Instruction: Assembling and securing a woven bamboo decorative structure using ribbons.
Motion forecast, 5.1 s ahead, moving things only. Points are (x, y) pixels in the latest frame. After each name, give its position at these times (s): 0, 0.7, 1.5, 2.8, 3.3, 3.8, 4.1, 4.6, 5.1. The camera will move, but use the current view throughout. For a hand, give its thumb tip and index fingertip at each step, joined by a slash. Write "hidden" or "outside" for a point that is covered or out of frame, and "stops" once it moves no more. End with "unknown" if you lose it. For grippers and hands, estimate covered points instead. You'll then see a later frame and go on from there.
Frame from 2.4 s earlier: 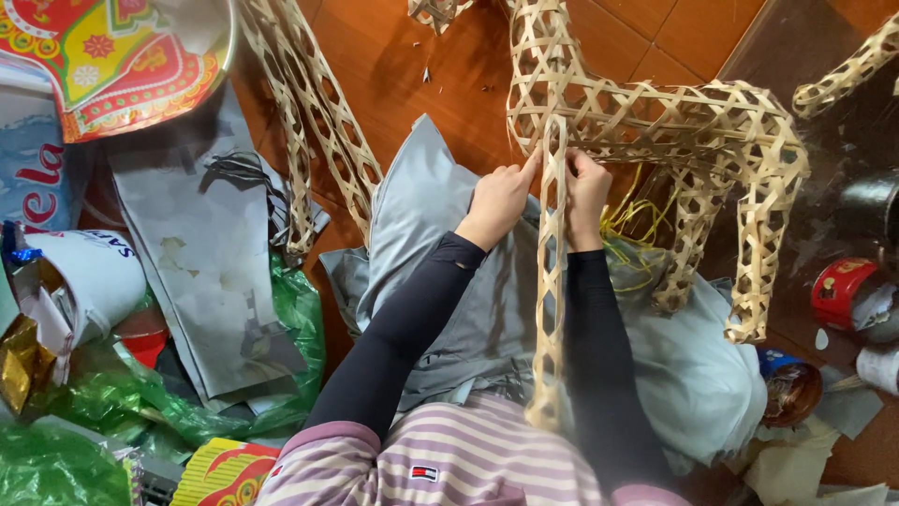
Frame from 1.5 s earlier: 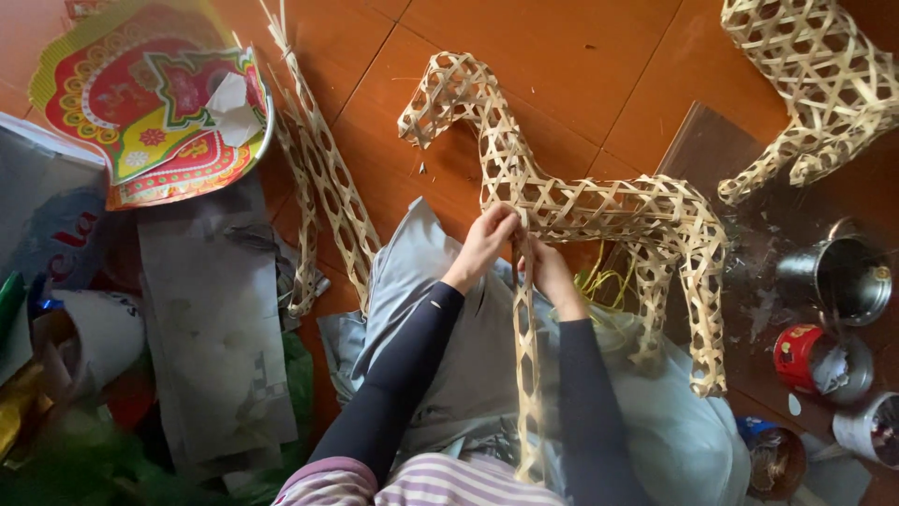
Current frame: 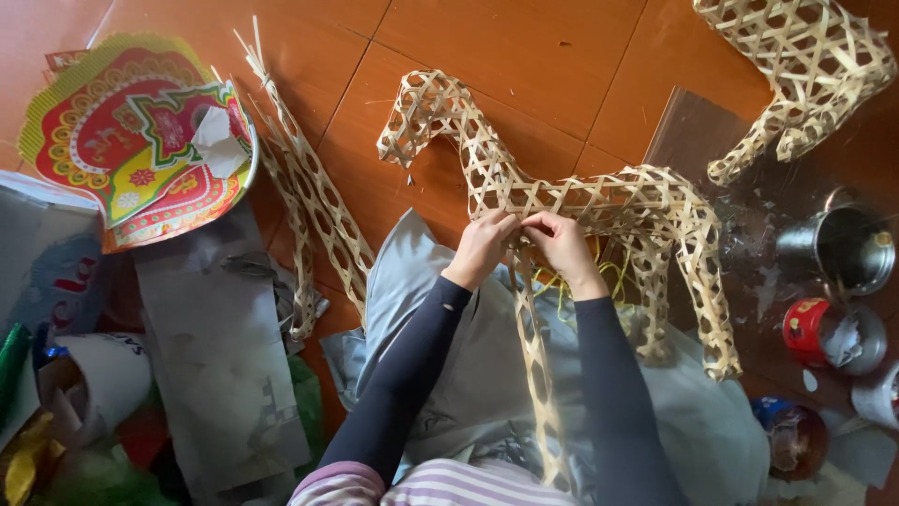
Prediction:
woven bamboo horse frame: (576, 204) (597, 202) (608, 199) (605, 198) (615, 197) (618, 201) (627, 198) (637, 209) (600, 209)
woven bamboo leg tube: (535, 358) (537, 363) (543, 360) (550, 362) (550, 362) (548, 363) (552, 366) (556, 375) (517, 350)
green ribbon: hidden (518, 227) (537, 240) (522, 218) (540, 267) (542, 270) (534, 220) (503, 230) (518, 234)
left hand: (514, 232)/(515, 225) (516, 207)/(518, 223) (525, 228)/(518, 226) (508, 223)/(511, 185) (516, 229)/(517, 223) (517, 230)/(515, 227) (517, 233)/(513, 231) (497, 220)/(503, 204) (486, 223)/(484, 220)
right hand: (526, 227)/(519, 221) (539, 223)/(537, 231) (527, 231)/(530, 239) (524, 226)/(525, 232) (528, 221)/(523, 226) (526, 222)/(526, 222) (532, 211)/(540, 211) (517, 242)/(525, 209) (807, 392)/(827, 373)

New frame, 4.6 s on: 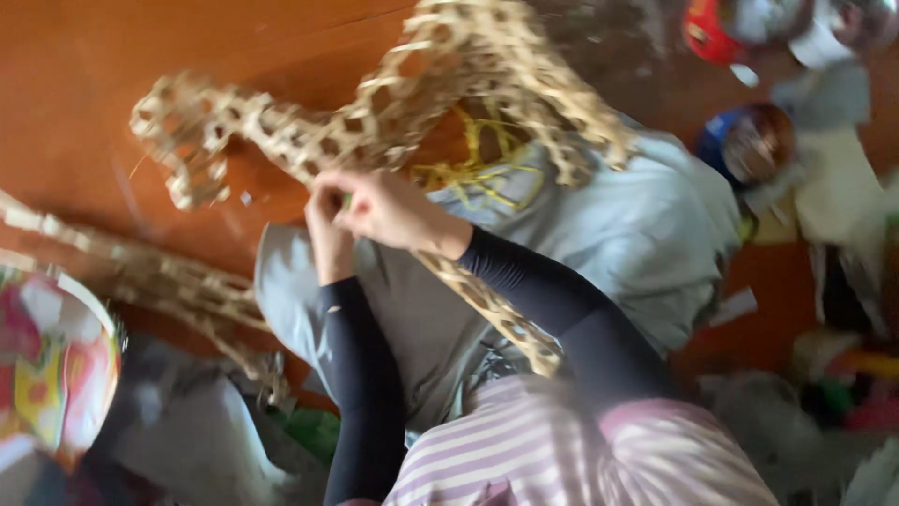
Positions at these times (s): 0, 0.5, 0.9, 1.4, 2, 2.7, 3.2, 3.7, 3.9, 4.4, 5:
woven bamboo horse frame: (386, 112) (403, 121) (421, 116) (397, 114) (360, 106) (300, 108) (300, 108) (300, 108) (300, 108) (300, 108) (354, 122)
woven bamboo leg tube: (471, 292) (450, 286) (448, 280) (456, 279) (443, 273) (436, 267) (436, 267) (436, 267) (436, 267) (436, 267) (457, 262)
gold-handled scissors: hidden hidden (758, 198) (791, 222) (422, 242) (337, 232) (300, 222) (393, 194) (422, 218) (310, 265) (310, 265)
green ribbon: (344, 204) (385, 187) (357, 179) (355, 158) (350, 146) (260, 135) (262, 149) (335, 189) (353, 93) (496, 113) (465, 220)
left hand: (349, 193)/(343, 176) (347, 201)/(344, 200) (347, 197)/(346, 194) (349, 181)/(346, 189) (344, 155)/(343, 164) (244, 157)/(271, 156) (309, 171)/(343, 179) (332, 156)/(315, 119) (374, 158)/(386, 123) (461, 223)/(472, 214) (306, 151)/(304, 160)
right hand: (340, 214)/(320, 181) (695, 140)/(700, 109) (727, 203)/(764, 191) (781, 235)/(824, 217) (490, 237)/(483, 226) (431, 239)/(433, 196) (368, 225)/(383, 192) (440, 190)/(456, 189) (473, 225)/(478, 206) (503, 118)/(489, 129) (469, 194)/(467, 194)

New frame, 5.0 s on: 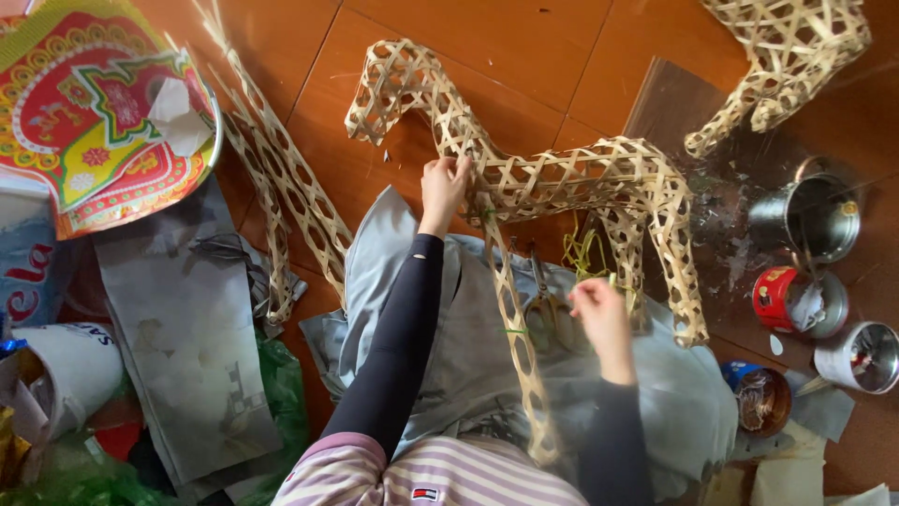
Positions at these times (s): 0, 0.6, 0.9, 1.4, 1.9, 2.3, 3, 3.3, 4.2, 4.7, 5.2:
woven bamboo horse frame: (555, 183) (525, 2) (563, 38) (584, 56) (571, 54) (549, 63) (543, 67) (548, 59) (557, 70) (552, 64) (572, 65)
woven bamboo leg tube: (515, 330) (488, 146) (456, 161) (471, 204) (464, 212) (455, 211) (452, 218) (457, 218) (463, 220) (467, 227) (475, 228)
green ribbon: (555, 306) (600, 296) (621, 291) (561, 134) (490, 160) (494, 117) (528, 156) (550, 85) (524, 154) (525, 170) (529, 165)
yellow ribbon bundle: (586, 253) (666, 214) (585, 342) stops
left hand: (466, 157)/(454, 161) outside (433, 37)/(426, 36) (504, 109)/(496, 95) (489, 96)/(475, 72) (493, 47)/(486, 25) (500, 49)/(519, 32) (507, 49)/(521, 57) (491, 67)/(491, 58) (531, 116)/(531, 100) (523, 103)/(523, 102)
right hand: (575, 289)/(572, 288) (569, 284)/(567, 285) (654, 291)/(648, 293) (563, 154)/(563, 125) (494, 116)/(542, 62) (478, 121)/(505, 70) (565, 114)/(561, 112) (572, 87)/(570, 103) (579, 98)/(570, 91) (562, 82)/(562, 103) (565, 104)/(558, 113)

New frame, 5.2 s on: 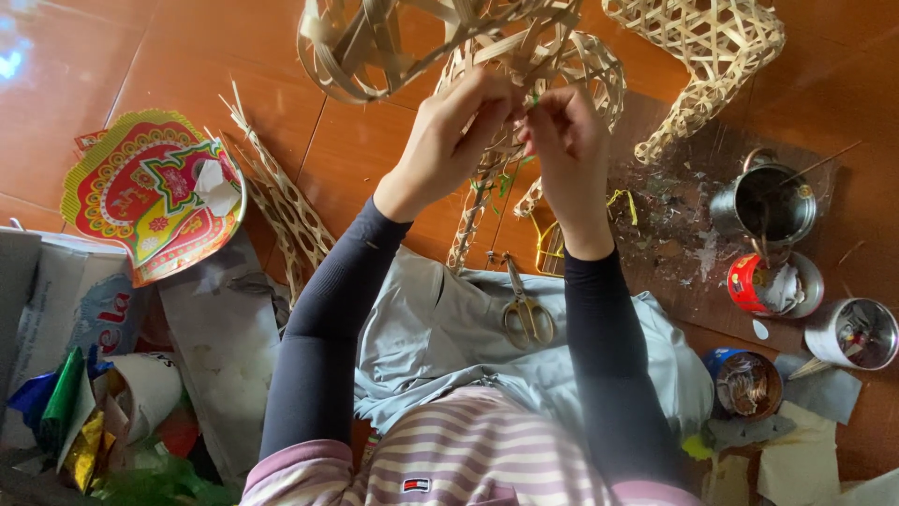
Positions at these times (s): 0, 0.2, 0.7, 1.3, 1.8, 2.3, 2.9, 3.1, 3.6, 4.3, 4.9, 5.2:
woven bamboo horse frame: (527, 59) (519, 55) (522, 48) (508, 55) (516, 62) (538, 62) (529, 47) (535, 42) (525, 37) (525, 73) (562, 115) (529, 119)
woven bamboo leg tube: (471, 218) (469, 217) (464, 221) (460, 226) (466, 222) (470, 226) (470, 215) (471, 212) (466, 223) (470, 227) (494, 194) (498, 188)
gold-handled scissors: (523, 302) (523, 302) (523, 302) (523, 302) (523, 302) (523, 302) (523, 302) (523, 302) (523, 302) (523, 302) (523, 302) (547, 280)
green ribbon: (513, 162) (508, 161) (478, 161) (483, 175) (469, 198) (486, 183) (611, 149) (596, 130) (575, 165) (631, 142) (452, 233) (475, 213)
left hand: (501, 107)/(501, 105) (518, 113)/(523, 91) (505, 106)/(498, 93) (496, 121)/(501, 94) (502, 136)/(506, 124) (525, 124)/(520, 104) (518, 116)/(522, 98) (520, 110)/(528, 92) (501, 105)/(507, 54) (507, 120)/(507, 102) (509, 104)/(505, 88) (486, 90)/(483, 73)
right hand: (539, 112)/(534, 120) (532, 118)/(532, 115) (518, 110)/(526, 107) (521, 105)/(530, 109) (565, 99)/(564, 112) (525, 106)/(540, 112) (581, 114)/(548, 116) (539, 99)/(545, 77) (504, 112)/(513, 91) (557, 71)/(553, 77) (463, 265)/(459, 254) (536, 327)/(547, 296)

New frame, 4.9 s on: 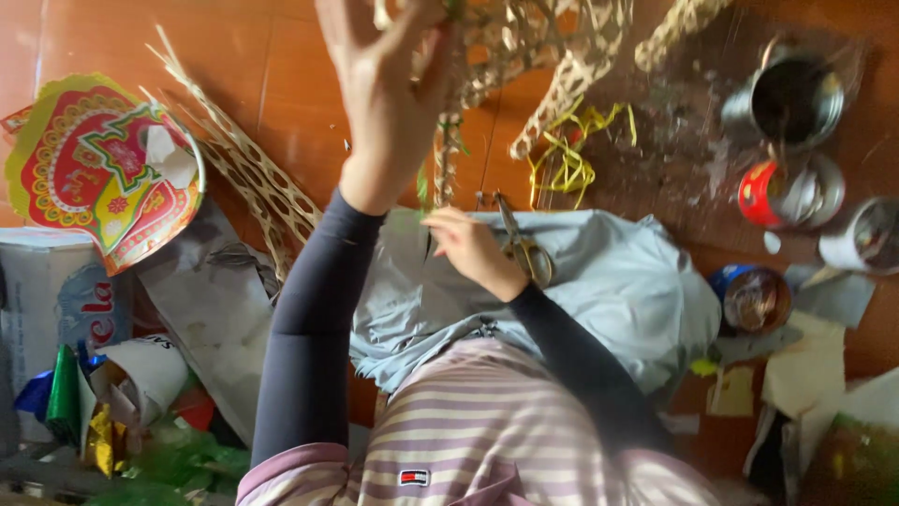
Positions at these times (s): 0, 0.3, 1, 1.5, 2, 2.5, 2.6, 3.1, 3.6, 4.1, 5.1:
woven bamboo horse frame: (513, 35) (472, 47) (499, 16) outside outside (367, 21) (350, 24) (528, 114) outside outside outside
woven bamboo leg tube: (447, 148) (450, 140) (426, 168) (414, 184) (452, 160) (368, 184) (350, 187) (416, 183) (478, 179) (466, 180) (456, 179)
woven bamboo leg tube: (253, 155) (253, 155) (253, 155) (253, 155) (253, 155) (253, 155) (253, 155) (253, 155) (228, 182) (225, 150) (221, 165)
gold-handled scissors: (518, 243) (521, 232) (541, 205) (473, 103) (617, 198) (589, 202) (597, 265) stops
left hand: (447, 31)/(436, 9) (414, 16)/outside (414, 44)/(413, 30) (420, 57)/(423, 40) (362, 43)/(366, 29) (312, 36)/(306, 15) (314, 43)/(309, 22) (463, 143)/(459, 134) (288, 199)/(285, 194) (306, 213)/(290, 219) (258, 120)/(182, 98)
right hand: (437, 225)/(430, 213) (527, 272)/(535, 239) (533, 240)/(520, 202) (487, 134)/(455, 120) (604, 202)/(629, 188) (593, 218)/(596, 218) (614, 214)/(619, 212) (495, 209)/(520, 165) (501, 110)/(504, 103) (483, 110)/(486, 95) (467, 99)/(471, 106)

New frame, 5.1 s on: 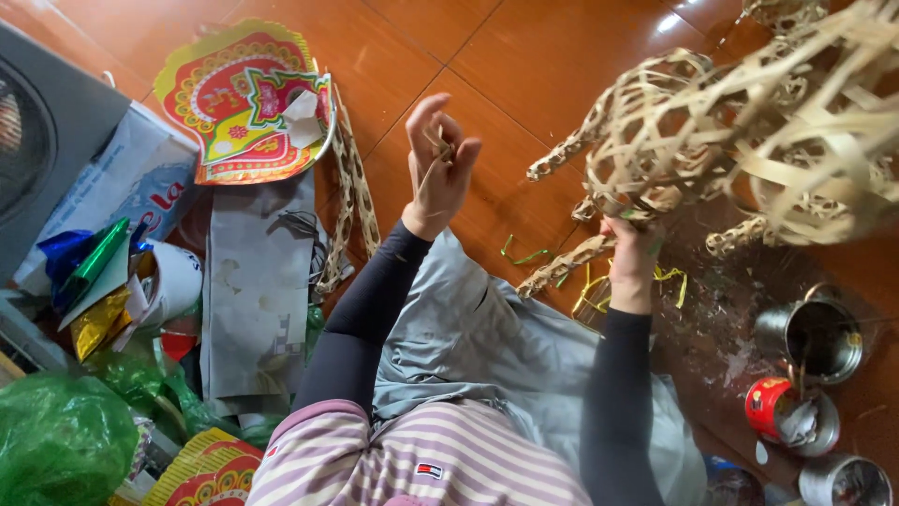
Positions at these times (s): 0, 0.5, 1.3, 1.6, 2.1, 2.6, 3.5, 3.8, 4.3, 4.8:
woven bamboo horse frame: (674, 134) (718, 148) (660, 169) (664, 164) (668, 140) (663, 148) (645, 164) (650, 170) (645, 169) (648, 153)
woven bamboo leg tube: (566, 263) (587, 261) (588, 274) (571, 270) (571, 264) (576, 266) (564, 267) (571, 272) (567, 261) (570, 245)
woven bamboo leg tube: (438, 155) (451, 195) (415, 176) (491, 180) (457, 177) (455, 175) (485, 217) (488, 212) (496, 219) (496, 209)
left hand: (480, 140)/(447, 97) (549, 167)/(553, 125) (582, 203)/(569, 190) (583, 190)/(582, 171) (580, 184)/(562, 161) (561, 183)/(570, 165) (588, 201)/(586, 187) (582, 203)/(575, 192) (588, 208)/(583, 215) (589, 203)/(585, 205)
right hand: (614, 210)/(614, 216) (649, 230)/(662, 210) (642, 249)/(638, 240) (625, 251)/(632, 225) (614, 228)/(618, 205) (623, 225)/(626, 209) (624, 241)/(605, 220) (732, 248)/(720, 218) (709, 252)/(792, 219) (663, 255)/(699, 234)

